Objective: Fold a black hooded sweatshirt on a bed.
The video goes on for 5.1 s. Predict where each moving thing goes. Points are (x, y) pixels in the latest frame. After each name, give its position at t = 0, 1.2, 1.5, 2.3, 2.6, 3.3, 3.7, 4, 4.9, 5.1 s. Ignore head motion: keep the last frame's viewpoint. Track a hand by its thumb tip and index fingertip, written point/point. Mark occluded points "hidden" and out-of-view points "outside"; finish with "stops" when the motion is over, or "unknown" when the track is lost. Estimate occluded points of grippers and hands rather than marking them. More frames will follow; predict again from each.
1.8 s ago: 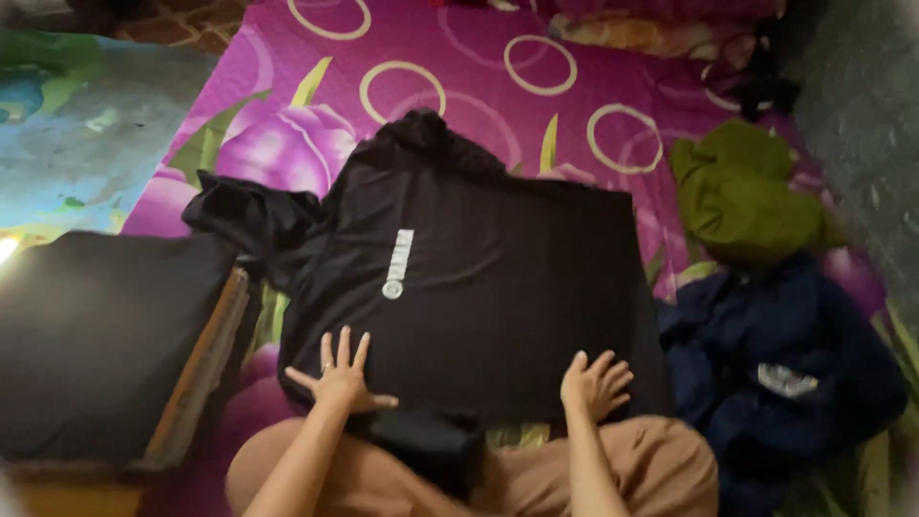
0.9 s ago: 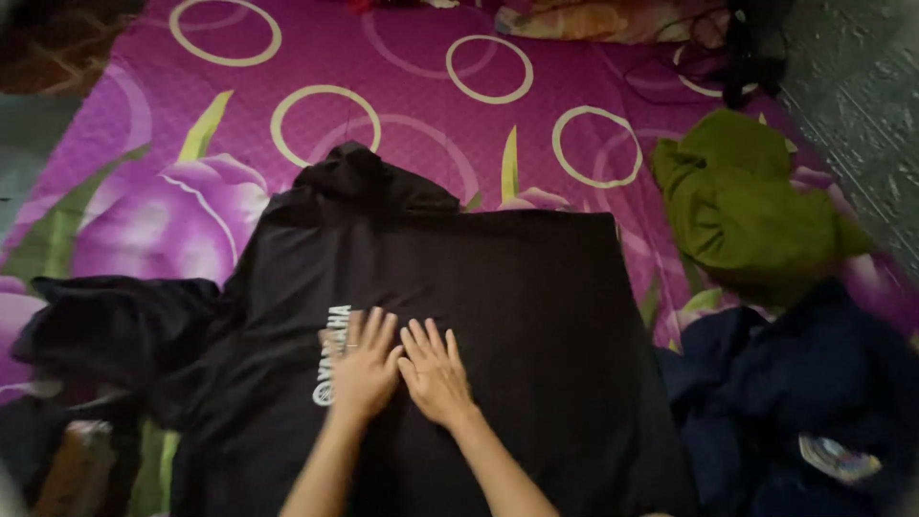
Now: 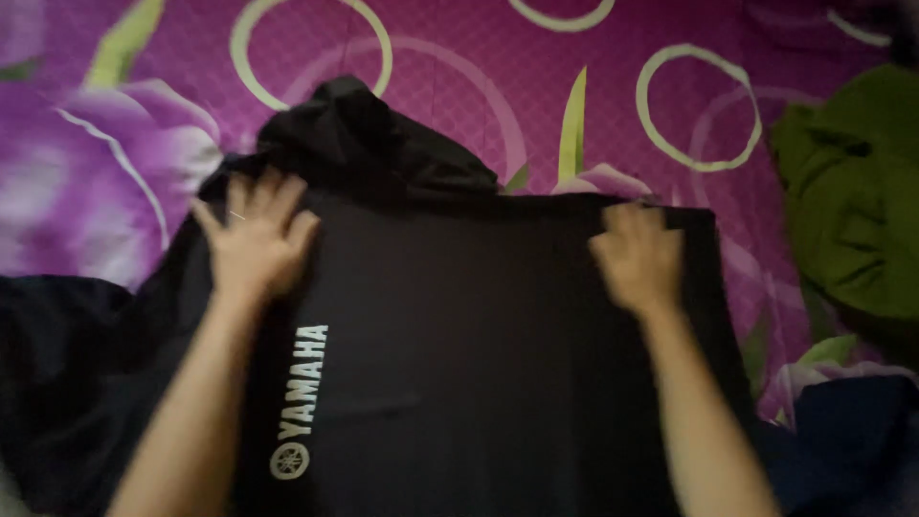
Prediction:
black hooded sweatshirt: (424, 373) (424, 373) (424, 373) (424, 373) (424, 373) (428, 379) (435, 377) (453, 358) stops
left hand: (311, 219)/(292, 180) (422, 389)/(411, 335) (177, 323)/(124, 287) (349, 467)/(322, 425) outside/(313, 469) outside outside outside (263, 451)/(230, 419) (242, 444)/(213, 419)
right hand: (594, 243)/(611, 212) (457, 363)/(454, 310) (534, 312)/(552, 273) (574, 413)/(604, 382) (578, 475)/(605, 437) outside/(738, 515) outside/(767, 511) outside/(642, 470) (448, 386)/(473, 341) (404, 394)/(421, 349)

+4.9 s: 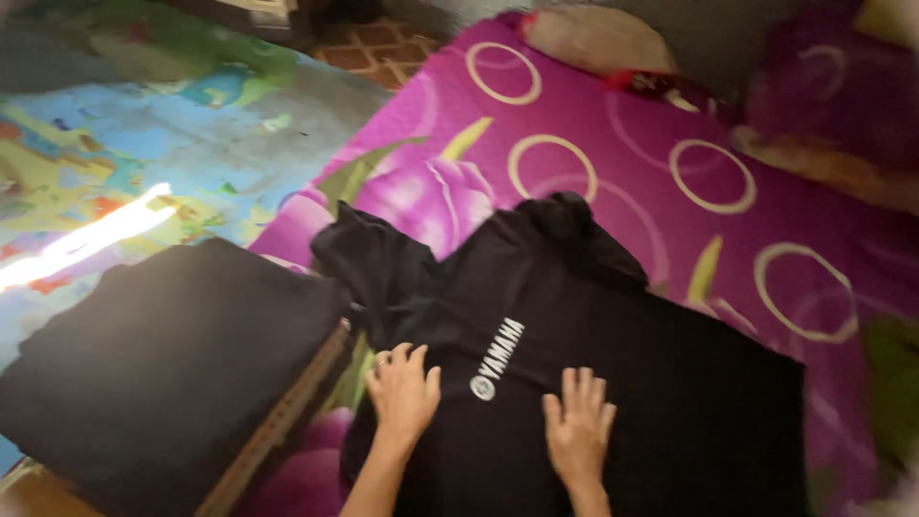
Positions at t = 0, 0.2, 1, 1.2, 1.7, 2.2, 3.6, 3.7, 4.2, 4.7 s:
black hooded sweatshirt: (553, 385) (553, 385) (546, 365) (568, 382) (588, 388) (564, 389) (571, 389) (568, 388) (571, 383) (570, 391)
left hand: (435, 373)/(420, 345) (423, 363)/(411, 340) (395, 343)/(376, 311) (392, 352)/(401, 320) (401, 355)/(419, 348) (461, 326)/(468, 297) (422, 368)/(422, 373) (425, 355)/(427, 368) (425, 342)/(423, 362) (465, 367)/(467, 357)
right hand: (554, 397)/(580, 375) (521, 388)/(541, 364) (484, 269)/(463, 244) (557, 342)/(540, 319) (568, 370)/(571, 351) (472, 303)/(480, 282) (537, 362)/(532, 354) (544, 347)/(538, 343) (530, 345)/(542, 325) (529, 326)/(539, 306)

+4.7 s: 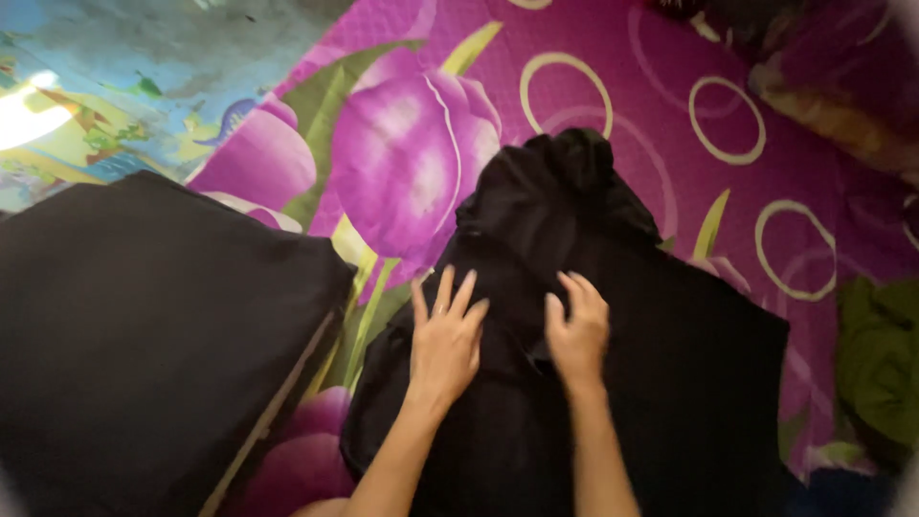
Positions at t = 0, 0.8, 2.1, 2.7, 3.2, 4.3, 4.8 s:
black hooded sweatshirt: (567, 359) (537, 377) stops
left hand: (474, 338)/(475, 328) (497, 264)/(496, 237) (573, 269)/(567, 231) (599, 320)/(598, 301) (578, 357)/(577, 327) (443, 359)/(428, 339) (575, 298)/(562, 251)
right hand: (547, 298)/(558, 276) (508, 294)/(515, 265) (599, 345)/(620, 314) (608, 361)/(630, 335) (722, 463)/(753, 455) (683, 477)/(697, 458) (660, 340)/(676, 321)

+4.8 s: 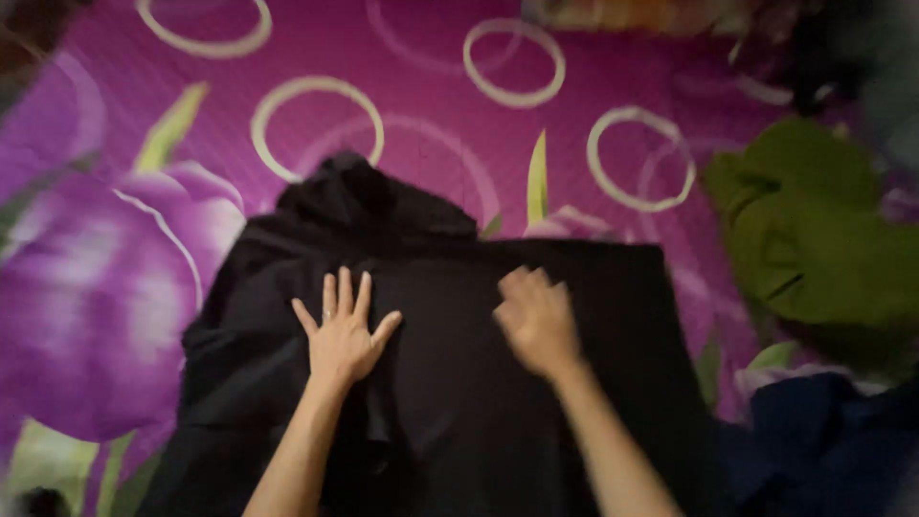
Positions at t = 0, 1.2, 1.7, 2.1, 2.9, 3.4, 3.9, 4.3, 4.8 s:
black hooded sweatshirt: (431, 388) (435, 402) (458, 476) (449, 472) (447, 497) (459, 503) (425, 504) stops
left hand: (396, 320)/(361, 278) (204, 277)/(197, 264) (223, 426)/(216, 410) (238, 402)/(227, 387) (221, 415)/(247, 381) (213, 350)/(193, 358) (331, 383)/(318, 356) (319, 364)/(286, 327) (345, 369)/(302, 326)
right hand: (499, 312)/(506, 282) (698, 320)/(695, 303) (704, 414)/(695, 395) (603, 365)/(584, 341) outside (449, 364)/(466, 330) (383, 382)/(402, 342) (479, 370)/(508, 337) (449, 365)/(470, 326)

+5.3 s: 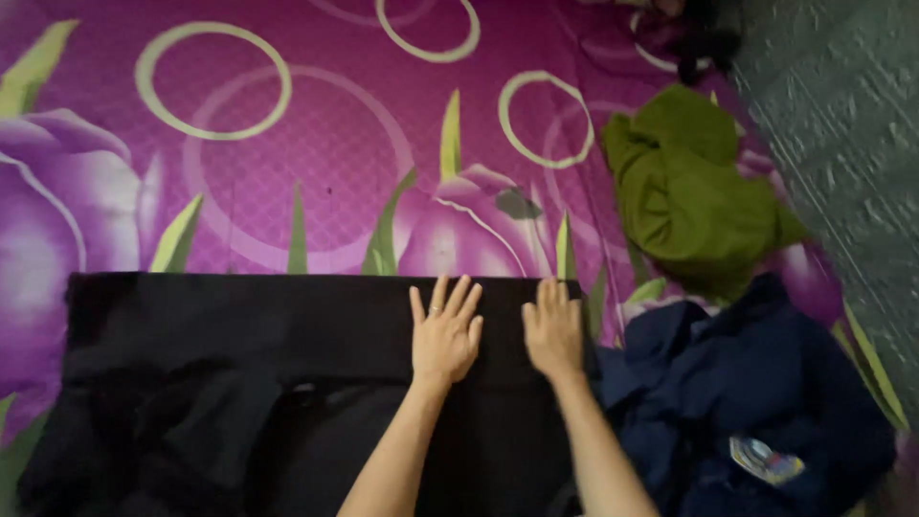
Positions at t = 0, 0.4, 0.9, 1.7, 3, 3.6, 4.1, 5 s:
black hooded sweatshirt: (323, 405) (323, 405) (323, 405) (323, 405) (323, 405) (323, 405) (323, 405) outside
left hand: (480, 318)/(476, 284) (477, 323)/(476, 288) (481, 323)/(478, 288) (473, 320)/(467, 284) (239, 315)/(215, 281) (210, 311)/(187, 273) (159, 447)/(154, 429) outside
right hand: (521, 313)/(541, 283) (470, 327)/(488, 290) (480, 313)/(495, 281) (533, 320)/(563, 296) (258, 324)/(268, 278) (237, 324)/(244, 277) (247, 388)/(246, 346) outside

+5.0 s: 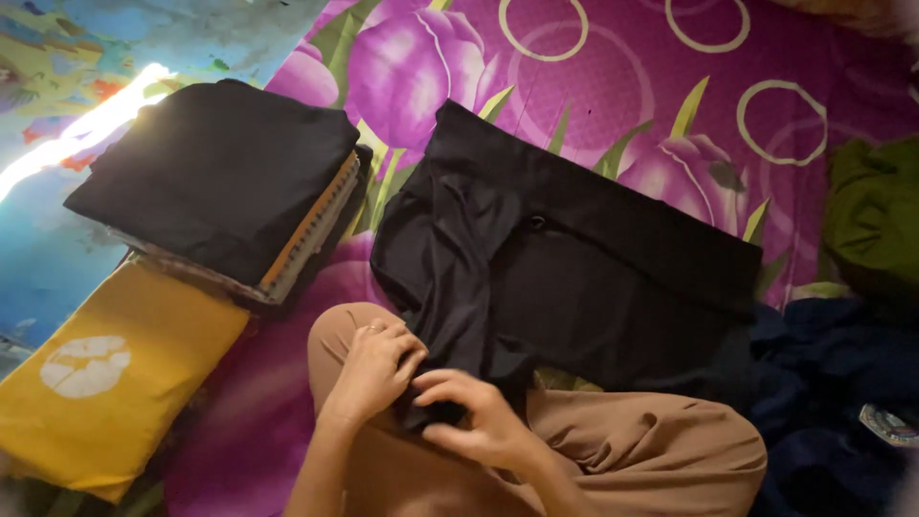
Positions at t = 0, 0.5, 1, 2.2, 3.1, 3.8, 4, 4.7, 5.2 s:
black hooded sweatshirt: (553, 273) (561, 275) (560, 277) (553, 280) (555, 281) (549, 279) (553, 276) (554, 267) (547, 251)
left hand: (421, 355)/(418, 354) (426, 392)/(419, 348) (375, 375)/(380, 350) (386, 404)/(392, 388) (390, 417)/(395, 399) (416, 270)/(405, 274) (403, 259)/(396, 266) (441, 290)/(451, 275) (470, 370)/(473, 326)
right hand: (431, 440)/(420, 407) (448, 386)/(447, 368) (439, 385)/(441, 375) (455, 401)/(447, 389) (407, 451)/(414, 415) (418, 458)/(405, 430) (423, 455)/(407, 426) (433, 420)/(422, 393) (457, 227)/(452, 195)

